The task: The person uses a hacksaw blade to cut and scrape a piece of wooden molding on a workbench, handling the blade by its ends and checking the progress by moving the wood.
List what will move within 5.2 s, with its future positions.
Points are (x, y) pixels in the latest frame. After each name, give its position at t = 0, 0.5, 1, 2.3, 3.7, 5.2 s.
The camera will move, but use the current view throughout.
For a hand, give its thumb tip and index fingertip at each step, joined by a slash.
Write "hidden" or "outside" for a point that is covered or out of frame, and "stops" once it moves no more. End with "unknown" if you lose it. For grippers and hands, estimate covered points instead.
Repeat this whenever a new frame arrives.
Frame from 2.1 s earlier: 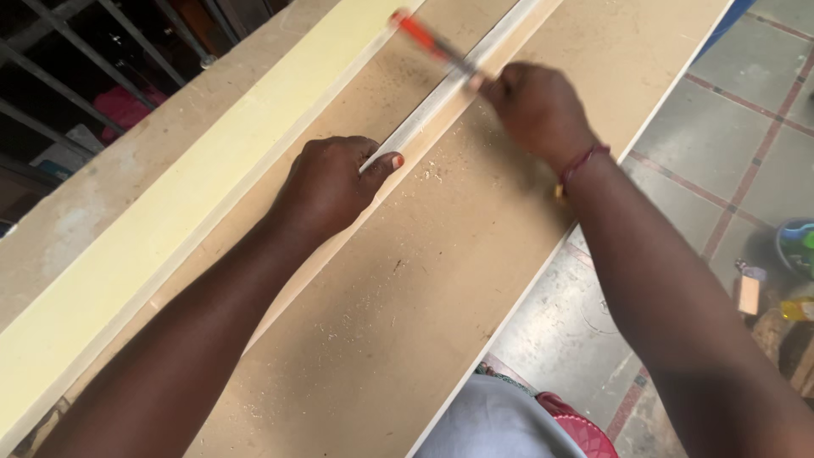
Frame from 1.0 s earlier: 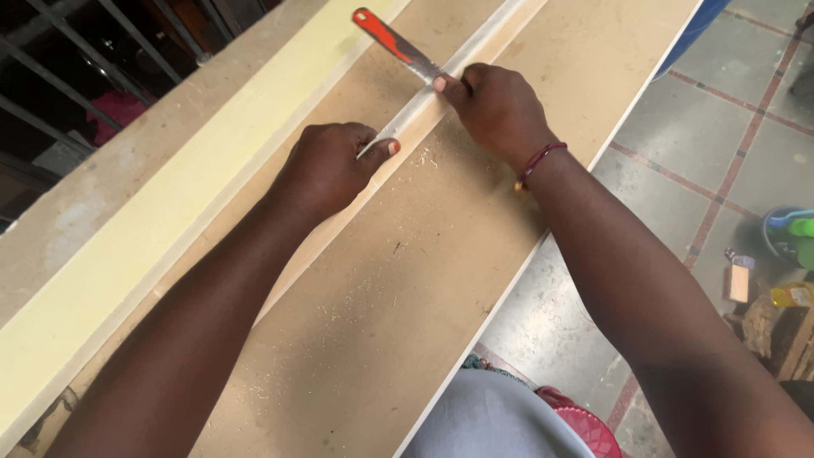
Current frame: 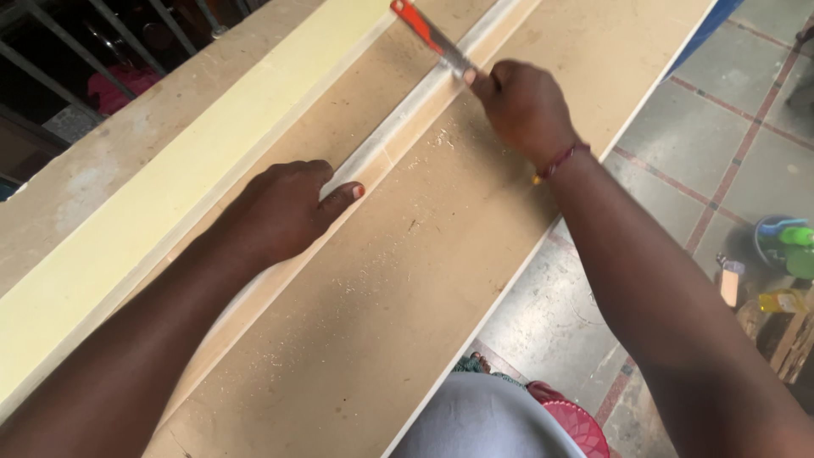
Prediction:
red and green hacksaw blade: (464, 67) (411, 131) (396, 150) (404, 161) (478, 94) (417, 166)
narrow pale wooden molding strip: (379, 153) (370, 166) (364, 176) (370, 189) (364, 193) (347, 221)
left hand: (361, 184)/(324, 199) (363, 191)/(321, 202) (371, 205)/(328, 201) (382, 217)/(339, 208) (316, 231)/(298, 199) (344, 260)/(380, 127)
right hand: (463, 67)/(494, 108) (419, 145)/(455, 160) (411, 165)/(450, 179) (410, 173)/(451, 189) (489, 105)/(500, 95) (418, 176)/(451, 166)

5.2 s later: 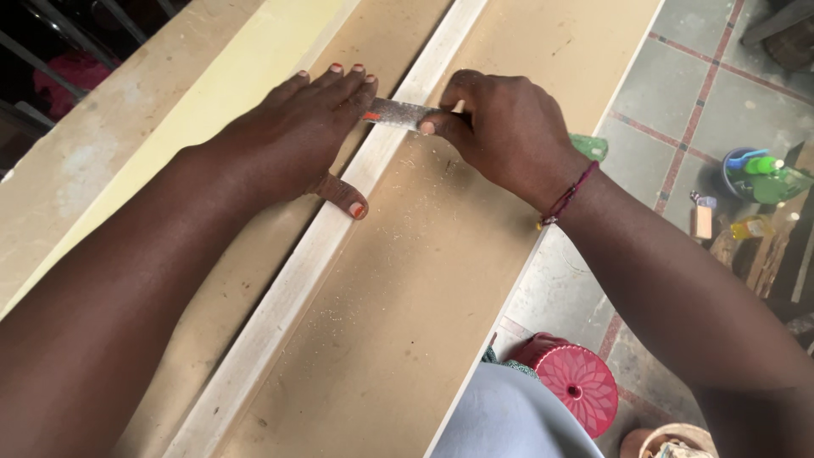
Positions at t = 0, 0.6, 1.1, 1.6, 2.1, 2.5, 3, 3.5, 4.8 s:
red and green hacksaw blade: (420, 118) (435, 86) (435, 81) (422, 102) (433, 88) (409, 167) (396, 182) (396, 170) (401, 146)
narrow pale wooden molding strip: (366, 172) (343, 140) stops
left hand: (353, 224)/(376, 80) (364, 86)/(374, 68) (374, 66)/(368, 68) (357, 90)/(355, 88) (371, 76)/(366, 75) (326, 134)/(325, 134) (307, 154)/(304, 150) (301, 142)/(302, 142) (317, 128)/(317, 132)
right hand: (422, 128)/(453, 116) (446, 81)/(493, 92) (452, 88)/(502, 101) (435, 109)/(488, 113) (455, 92)/(511, 100) (431, 171)/(488, 192) (419, 187)/(475, 210) (414, 175)/(473, 195) (418, 156)/(473, 172)

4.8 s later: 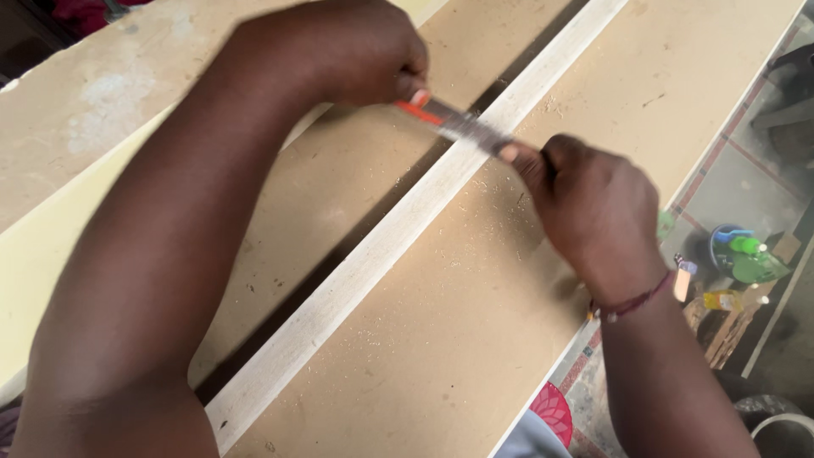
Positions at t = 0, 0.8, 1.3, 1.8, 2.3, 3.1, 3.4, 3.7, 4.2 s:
red and green hacksaw blade: (488, 140) (462, 171) (455, 194) (445, 215) (414, 246) (428, 195) (454, 172) (473, 128) (477, 91)
left hand: (413, 99)/(406, 103) (380, 147)/(375, 139) (367, 167)/(365, 153) (355, 204)/(353, 178) (343, 232)/(338, 213) (343, 147)/(362, 150) (364, 151)/(381, 136) (391, 103)/(401, 102) (396, 72)/(408, 71)
right hand: (503, 155)/(547, 185) (486, 178)/(532, 210) (478, 204)/(520, 228) (465, 227)/(518, 254) (440, 263)/(477, 251) (471, 235)/(458, 203) (485, 211)/(489, 183) (500, 159)/(501, 144) (501, 117)/(507, 108)

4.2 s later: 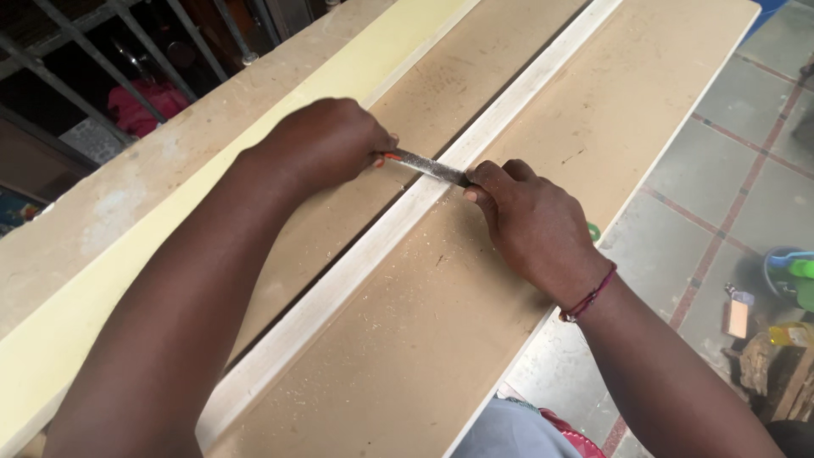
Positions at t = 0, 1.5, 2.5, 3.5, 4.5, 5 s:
red and green hacksaw blade: (448, 174) (491, 117) (529, 96) (555, 73) (517, 93) (548, 48)
narrow pale wooden molding strip: (417, 201) (417, 201) (417, 201) (417, 201) (417, 201) (454, 140)
left hand: (377, 169)/(389, 165) (427, 118)/(422, 110) (454, 105)/(453, 91) (493, 83)/(474, 86) (454, 95)/(463, 80) (485, 62)/(495, 39)
right hand: (469, 195)/(477, 184) (515, 124)/(522, 119) (552, 104)/(555, 102) (589, 82)/(582, 74) (563, 110)/(559, 104) (589, 48)/(581, 47)

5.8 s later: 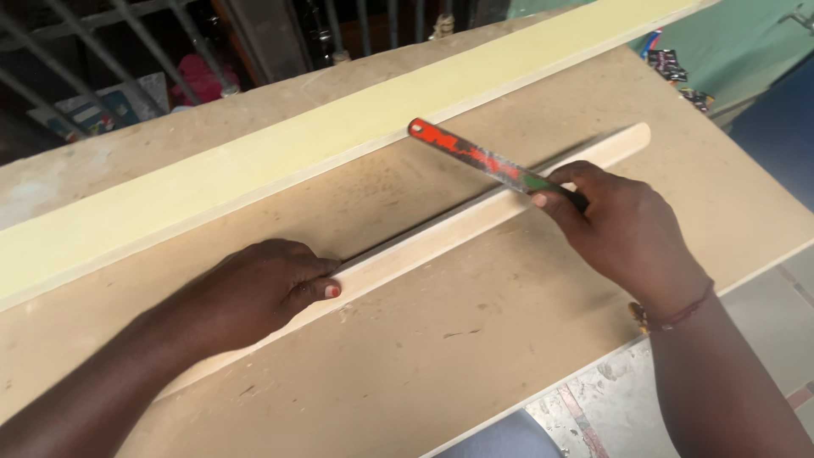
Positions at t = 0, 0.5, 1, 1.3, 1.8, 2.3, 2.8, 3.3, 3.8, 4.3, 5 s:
red and green hacksaw blade: (515, 176) (604, 174) (483, 217) (549, 184) (426, 258) (341, 291) (357, 300) (377, 276) (335, 280) (292, 318) (281, 316)
narrow pale wooden molding strip: (346, 280) (267, 314) (264, 319) (249, 350) (174, 379) stops
left hand: (340, 289)/(325, 289) (281, 340)/(276, 300) (283, 325)/(276, 290) (293, 298)/(288, 264) (367, 230)/(386, 211) (282, 240)/(287, 241) (293, 245)/(291, 248) (315, 218)/(316, 216) (268, 230)/(271, 230) (217, 260)/(223, 264) (210, 258)/(214, 250)
right hand: (537, 195)/(556, 180) (618, 196)/(630, 175) (519, 250)/(502, 227) (572, 205)/(564, 194) (451, 284)/(437, 259) (396, 329)/(405, 297) (433, 368)/(421, 347) (435, 328)/(448, 311) (397, 326)/(404, 303) (361, 382)/(353, 348) (338, 369)/(342, 340)

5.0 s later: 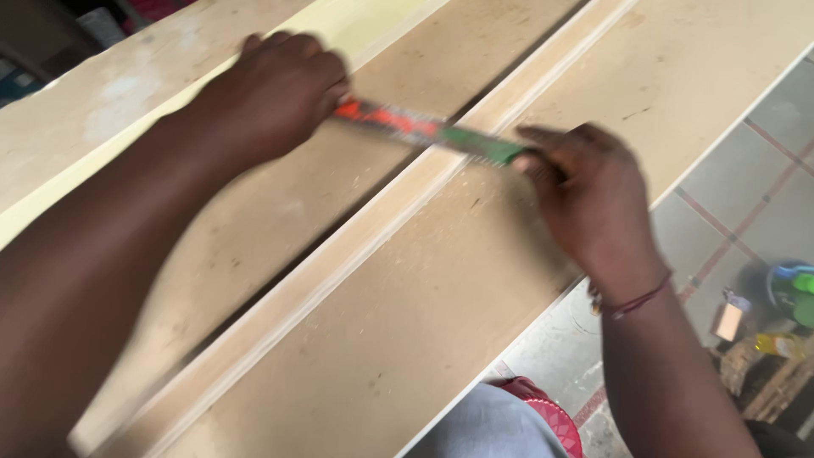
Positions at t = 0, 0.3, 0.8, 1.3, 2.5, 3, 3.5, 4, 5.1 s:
red and green hacksaw blade: (440, 134) (358, 218) (386, 200) (378, 221) (497, 215) (403, 314) (374, 346) (347, 375) (325, 422)
narrow pale wooden molding strip: (473, 125) (473, 125) (473, 125) (473, 125) (409, 217) (289, 399) stops
left hand: (340, 99)/(335, 95) (271, 179)/(263, 178) (308, 167)/(289, 157) (302, 201)/(280, 186) (422, 204)/(406, 186) (316, 308)/(300, 292) (285, 332)/(269, 315) (251, 364)/(239, 348) (223, 412)/(225, 383)
right hand: (521, 158)/(520, 129) (449, 262)/(441, 227) (467, 239)/(461, 222) (460, 240)/(460, 226) (587, 236)/(586, 234) (484, 335)/(498, 329) (468, 373)/(479, 369) (434, 409)/(453, 402) (409, 449)/(434, 432)

